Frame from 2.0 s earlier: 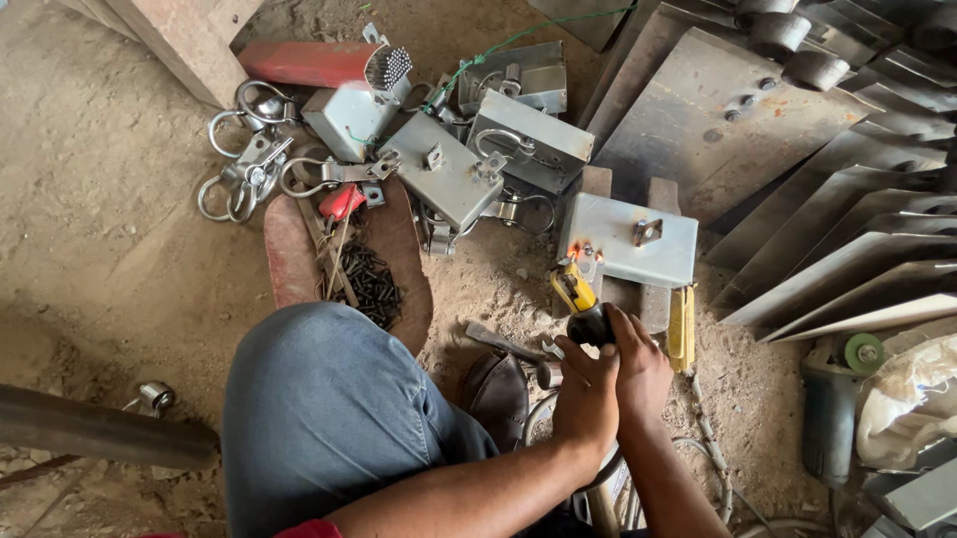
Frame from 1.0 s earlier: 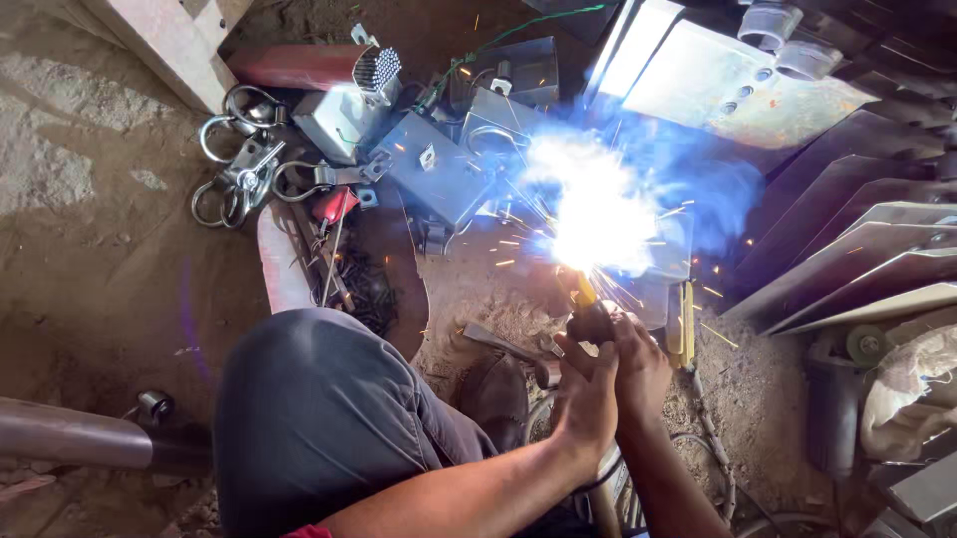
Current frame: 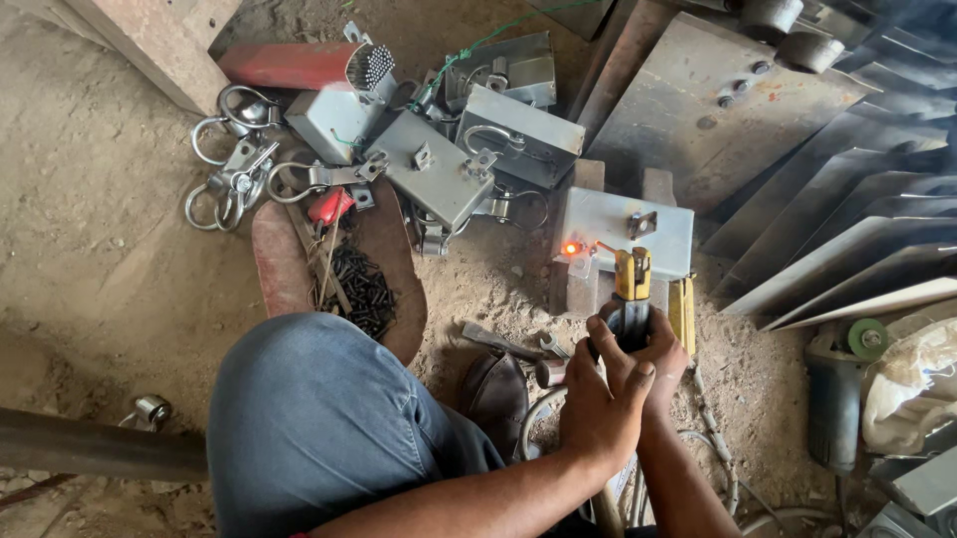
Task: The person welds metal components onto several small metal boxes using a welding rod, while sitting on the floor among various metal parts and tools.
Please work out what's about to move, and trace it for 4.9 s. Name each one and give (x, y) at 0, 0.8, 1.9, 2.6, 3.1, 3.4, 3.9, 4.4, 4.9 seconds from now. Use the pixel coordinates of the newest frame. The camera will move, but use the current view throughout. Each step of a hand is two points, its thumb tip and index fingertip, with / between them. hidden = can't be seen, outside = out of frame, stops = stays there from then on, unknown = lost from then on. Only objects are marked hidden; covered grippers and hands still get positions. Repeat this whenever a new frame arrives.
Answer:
yellow and black electrode holder with welding rod: (632, 299) (797, 304) (801, 300) (769, 307) (772, 306) (776, 306) (771, 298) (760, 228) (751, 232)
left hand: (650, 368)/(576, 344) (613, 274)/(620, 232) (684, 167)/(681, 170) (671, 175)/(688, 170) (665, 179)/(685, 184) (665, 190)/(686, 175) (673, 185)/(684, 172) (679, 174)/(688, 166) (681, 172)/(688, 159)
right hand: (595, 324)/(625, 323) (748, 306)/(753, 313) (759, 308)/(757, 317) (726, 317)/(735, 328) (730, 315)/(737, 325) (732, 314)/(740, 325) (729, 311)/(736, 325) (719, 239)/(727, 253) (711, 244)/(722, 260)

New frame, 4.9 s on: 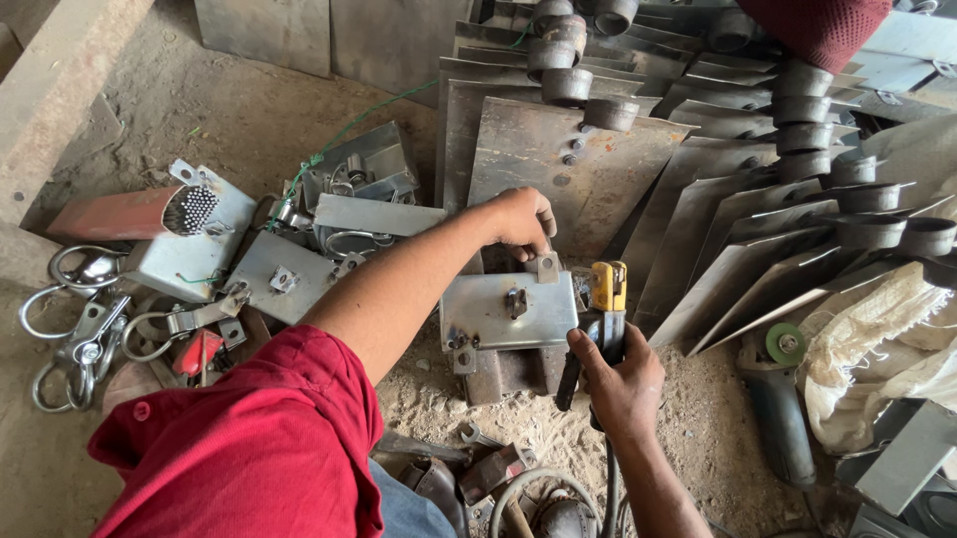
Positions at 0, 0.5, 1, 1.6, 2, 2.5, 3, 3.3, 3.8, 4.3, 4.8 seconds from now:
yellow and black electrode holder with welding rod: (609, 314) (605, 317) (608, 320) (605, 319) (602, 321) (603, 324) (621, 322) (669, 330) (822, 479) (866, 490) (899, 496)
left hand: (543, 252)/(547, 236) (544, 248)/(548, 233) (550, 235)/(550, 228) (552, 230)/(552, 225) (553, 230)/(554, 227) (551, 229)/(551, 228) (545, 223)/(546, 219) (541, 221)/(541, 215) (561, 222)/(561, 212) (622, 314)/(610, 279) (619, 290)/(598, 277)
right hand: (572, 337)/(592, 343) (571, 338)/(593, 349) (571, 342)/(593, 343) (569, 339)/(589, 343) (564, 341)/(584, 344) (567, 345)/(586, 339) (583, 339)/(600, 348) (632, 343)/(643, 350) (799, 489)/(785, 480) (835, 498)/(814, 481) (869, 506)/(848, 484)

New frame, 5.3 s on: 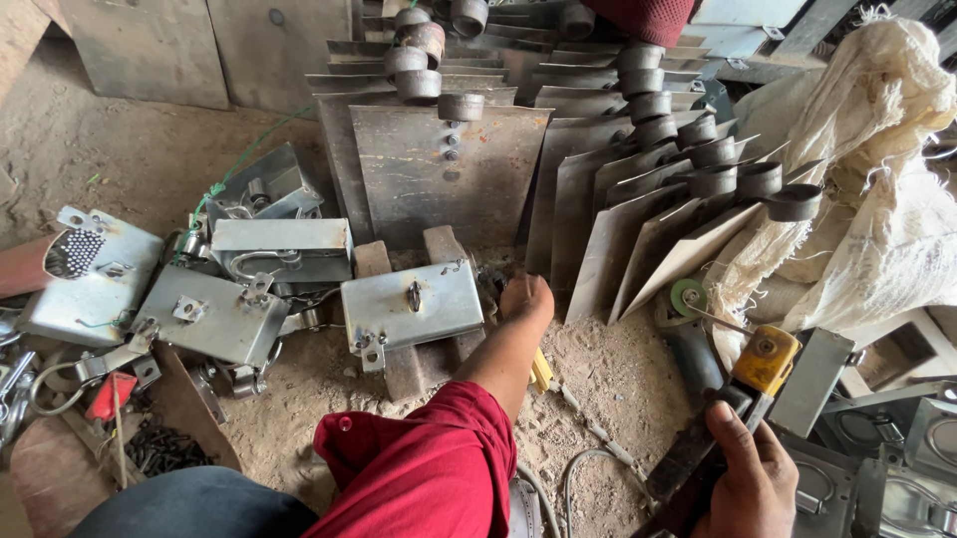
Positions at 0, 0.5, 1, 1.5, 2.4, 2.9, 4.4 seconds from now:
yellow and black electrode holder with welding rod: (748, 396) (751, 390) (753, 390) (753, 399) (654, 359) (539, 290) (500, 294)
left hand: (530, 274)/(525, 283) (547, 311)/(539, 322) (528, 316)/(519, 320) (543, 286)/(537, 298) (453, 246)/(464, 237) (445, 247)/(453, 234) (450, 245)/(452, 230)
right hand: (723, 407)/(713, 396) (726, 405)/(710, 395) (730, 403)/(714, 393) (724, 409)/(711, 406) (623, 379)/(628, 387) (512, 320)/(527, 318) (469, 317)/(499, 316)

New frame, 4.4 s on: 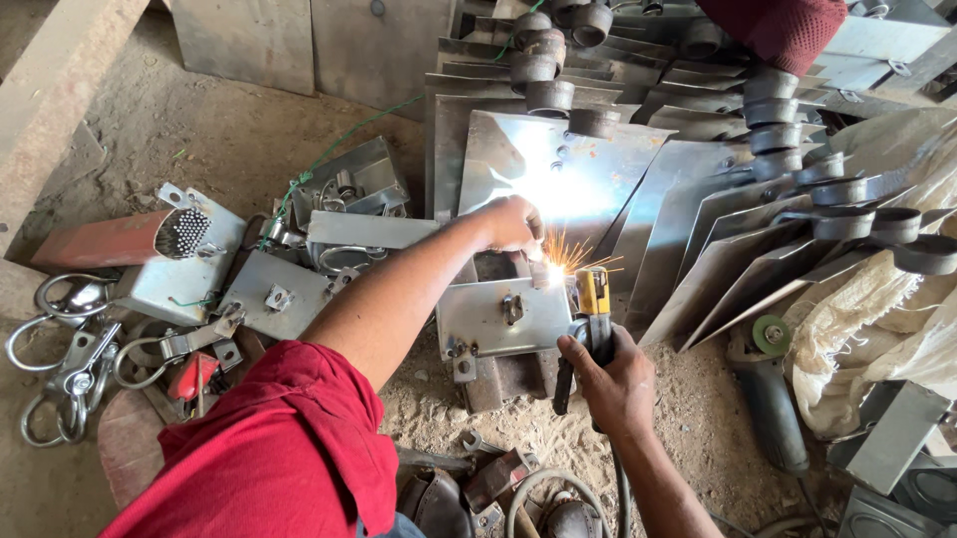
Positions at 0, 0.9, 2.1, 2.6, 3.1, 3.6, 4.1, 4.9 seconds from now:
yellow and black electrode holder with welding rod: (595, 318) (593, 315) (595, 316) (592, 316) (593, 319) (618, 319) (602, 319) (562, 327)
left hand: (536, 257)/(538, 242) (534, 260)/(537, 237) (537, 243)/(538, 235) (537, 241)/(539, 234) (534, 239)/(537, 233) (532, 236)/(537, 232) (531, 258)/(536, 238) (527, 264)/(522, 242)
right hand: (564, 339)/(588, 339) (562, 337)/(585, 347) (563, 341)/(588, 339) (561, 340)/(584, 345) (559, 344)/(580, 348) (580, 338)/(594, 339) (567, 338)/(587, 341) (537, 366)/(569, 346)

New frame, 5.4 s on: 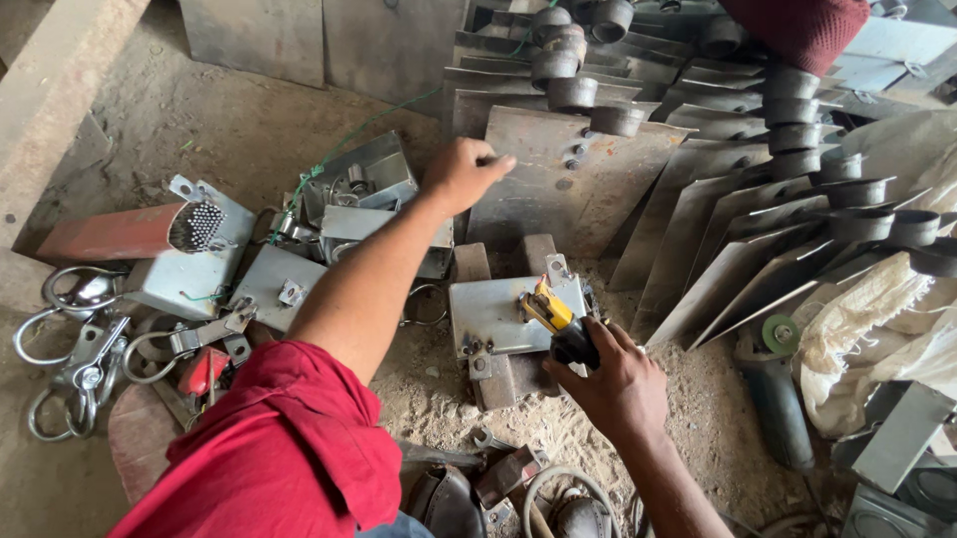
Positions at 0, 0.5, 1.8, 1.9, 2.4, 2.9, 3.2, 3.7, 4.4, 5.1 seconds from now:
yellow and black electrode holder with welding rod: (564, 327) (577, 344) (568, 323) (568, 322) (625, 309) (609, 322) (608, 321) (608, 322) (612, 319) (613, 314)
left hand: (513, 164)/(496, 177) (482, 156)/(464, 165) (429, 137)/(409, 158) (429, 139)/(406, 162) (431, 132)/(406, 153) (426, 128)/(406, 153) (427, 125)/(406, 148) stops
right hand: (548, 369)/(591, 320) (549, 359)/(586, 321) (550, 361)/(590, 317) (550, 360)/(589, 317) (591, 334)/(608, 328) (582, 352)/(598, 339) (581, 351)/(603, 341) (584, 351)/(594, 335) (581, 342)/(608, 322) (585, 343)/(603, 333)

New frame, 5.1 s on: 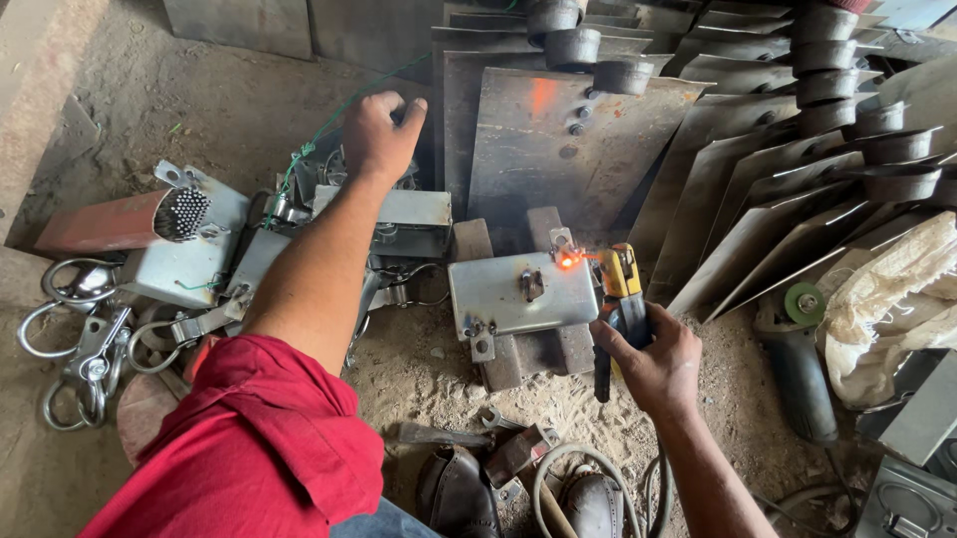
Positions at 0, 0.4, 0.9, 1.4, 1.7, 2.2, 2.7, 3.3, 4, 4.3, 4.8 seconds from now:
yellow and black electrode holder with welding rod: (625, 297) (623, 287) (621, 287) (620, 287) (670, 276) (671, 328) (622, 295) (615, 289) (607, 288) (643, 275) (619, 271)
left hand: (423, 101)/(400, 126) (424, 101)/(403, 127) (425, 102)/(409, 116) (423, 95)/(404, 120) (423, 94)/(397, 119) (412, 86)/(389, 106) (530, 435)/(523, 385) outside outside outside outside
right hand: (595, 329)/(614, 317) (589, 317)/(614, 313) (590, 313)/(612, 309) (591, 317)/(608, 310) (635, 300)/(644, 305) (635, 347)/(662, 336) (601, 315)/(612, 308) (596, 304)/(601, 319) (589, 302)/(594, 312) (624, 289)/(620, 291) (605, 286)/(602, 292)

